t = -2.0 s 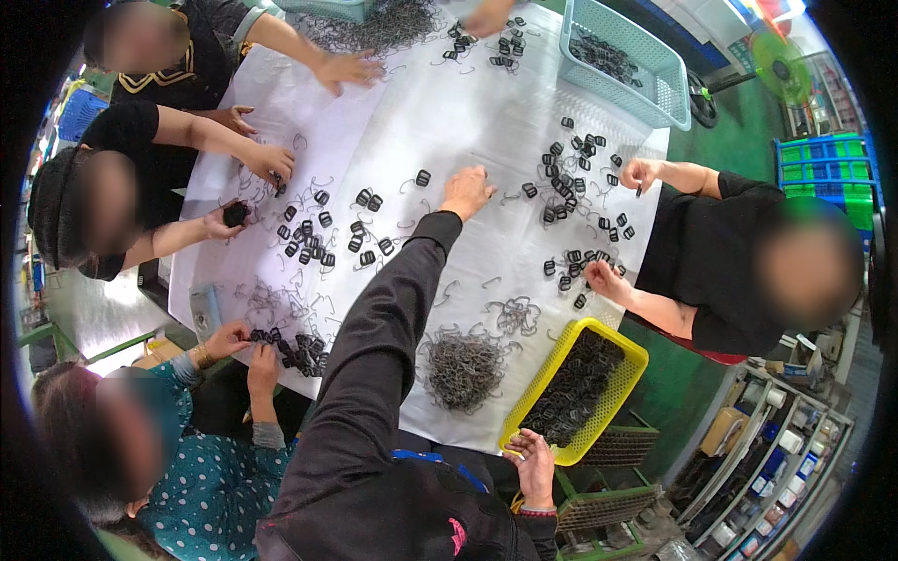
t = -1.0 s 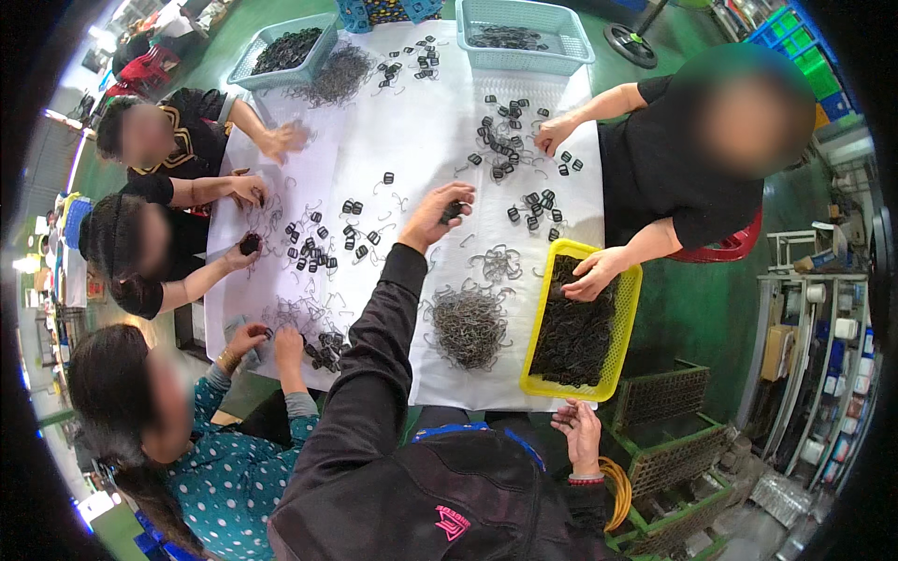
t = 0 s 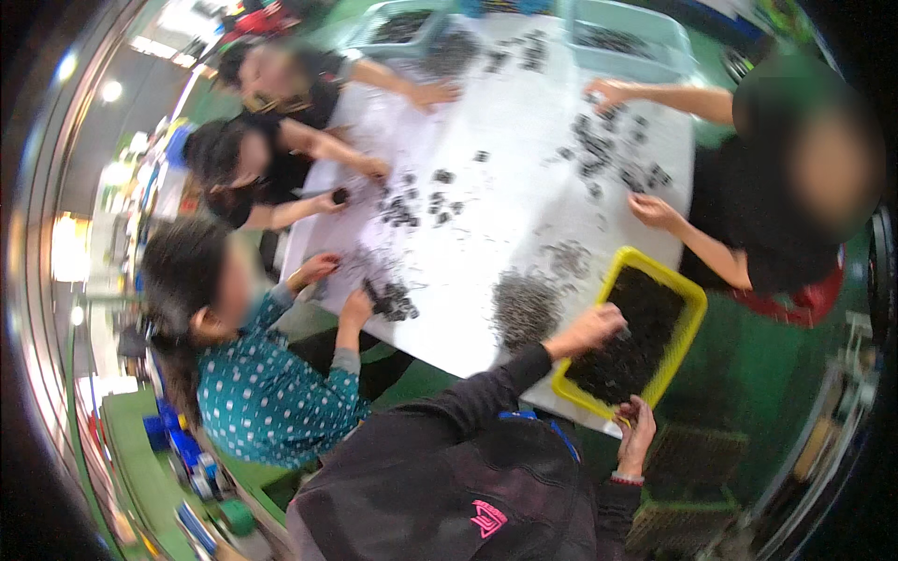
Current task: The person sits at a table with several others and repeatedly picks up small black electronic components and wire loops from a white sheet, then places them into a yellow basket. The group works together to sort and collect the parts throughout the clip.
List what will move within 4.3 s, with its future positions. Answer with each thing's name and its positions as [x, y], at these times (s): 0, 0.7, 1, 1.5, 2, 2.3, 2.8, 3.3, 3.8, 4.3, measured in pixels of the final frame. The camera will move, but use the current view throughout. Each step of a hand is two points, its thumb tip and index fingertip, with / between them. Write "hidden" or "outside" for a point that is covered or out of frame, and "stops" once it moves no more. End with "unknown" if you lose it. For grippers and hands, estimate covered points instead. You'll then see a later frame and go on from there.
handful of black plastic clips: [448, 212] [444, 207] [450, 210] [461, 209] [457, 211] [453, 212] [465, 208] [546, 299] hidden hidden
left hand: [619, 319]/[619, 324] [452, 220]/[453, 211] [458, 222]/[457, 215] [466, 202]/[465, 204] [466, 210]/[461, 210] [463, 211]/[457, 212] [462, 207]/[458, 207] [550, 300]/[545, 303] [606, 343]/[611, 317] [589, 246]/[591, 235]
right hand: [645, 405]/[632, 399] [593, 391]/[582, 391] [587, 386]/[576, 387] [576, 386]/[566, 385] [566, 388]/[556, 387] [565, 390]/[557, 388] [622, 393]/[618, 386] [641, 386]/[667, 380] [663, 366]/[677, 363] [666, 359]/[669, 364]

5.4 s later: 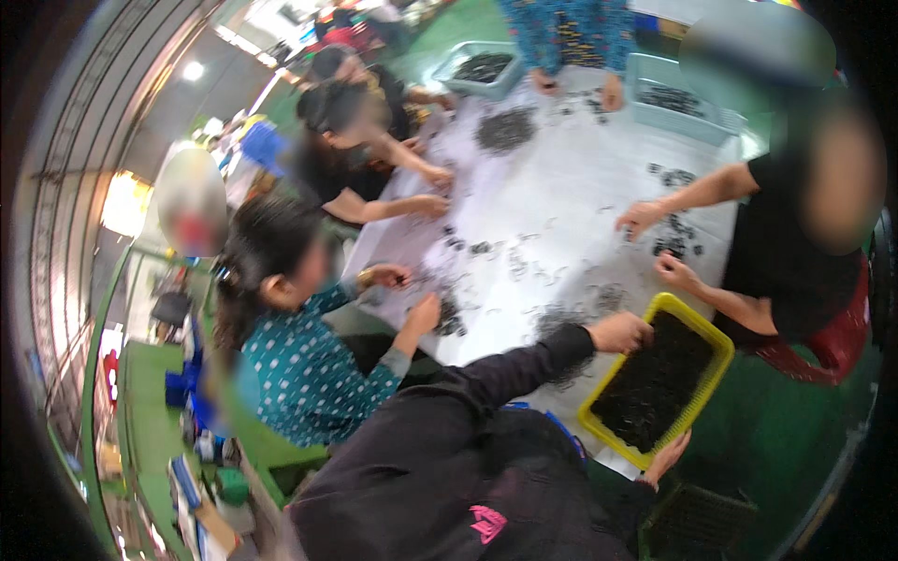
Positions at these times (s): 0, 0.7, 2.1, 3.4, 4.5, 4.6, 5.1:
large pile of wire hooks: [564, 341] [564, 341] [564, 341] [560, 342] [553, 222] stops
left hand: [632, 346]/[645, 341] [483, 255]/[486, 243] [603, 334]/[604, 294] [550, 347]/[571, 340] [549, 334]/[572, 327] [519, 393]/[539, 399] [554, 303]/[572, 291]
right hand: [682, 433]/[691, 427] [649, 481]/[649, 482] [619, 490]/[617, 489] [578, 514]/[574, 510] [573, 508]/[568, 510] [580, 505]/[574, 507] [581, 505]/[576, 509]

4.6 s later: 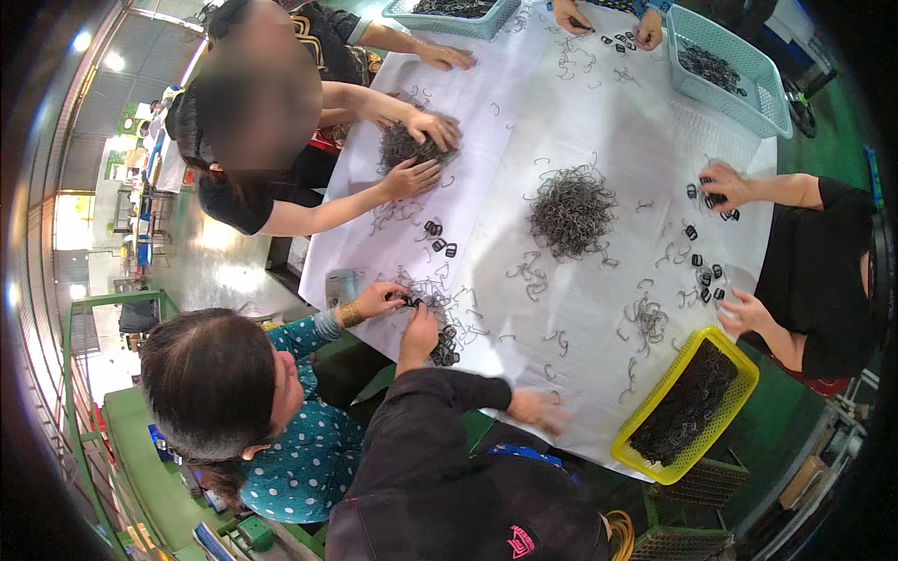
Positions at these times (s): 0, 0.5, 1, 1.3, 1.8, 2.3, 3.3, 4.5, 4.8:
large pile of wire hooks: [571, 212] [571, 212] [481, 140] [455, 131] [455, 131] [455, 131] hidden hidden hidden
small cluster of wire hooks: [647, 321] [647, 321] [647, 321] [647, 321] [640, 226] [514, 162] [514, 162] hidden hidden
left hand: [541, 420]/[565, 427] [575, 316]/[597, 303] [515, 176]/[532, 156] [598, 391]/[621, 385] [627, 261]/[636, 243] [581, 332]/[599, 317] [611, 369]/[633, 359] [606, 291]/[620, 260] [670, 343]/[685, 315]
right hand: [608, 517]/[601, 515] [610, 518]/[603, 518] [604, 522]/[596, 519] [595, 521]/[588, 518] [591, 538]/[582, 536] [601, 530]/[595, 526] [601, 532]/[595, 528] [582, 532]/[580, 526] [587, 547]/[580, 543]

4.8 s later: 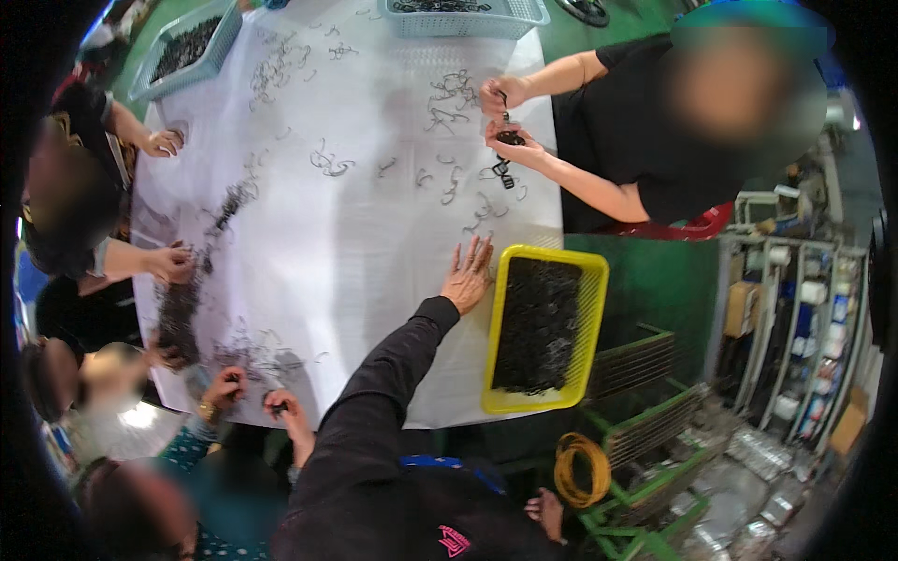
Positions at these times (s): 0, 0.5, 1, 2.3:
left hand: [488, 280]/[489, 247] [375, 190]/[376, 160] [437, 305]/[450, 282] [405, 461]/[398, 447]
right hand: [546, 492]/[540, 491] [536, 503]/[530, 502] [549, 463]/[548, 461] [570, 341]/[574, 329]

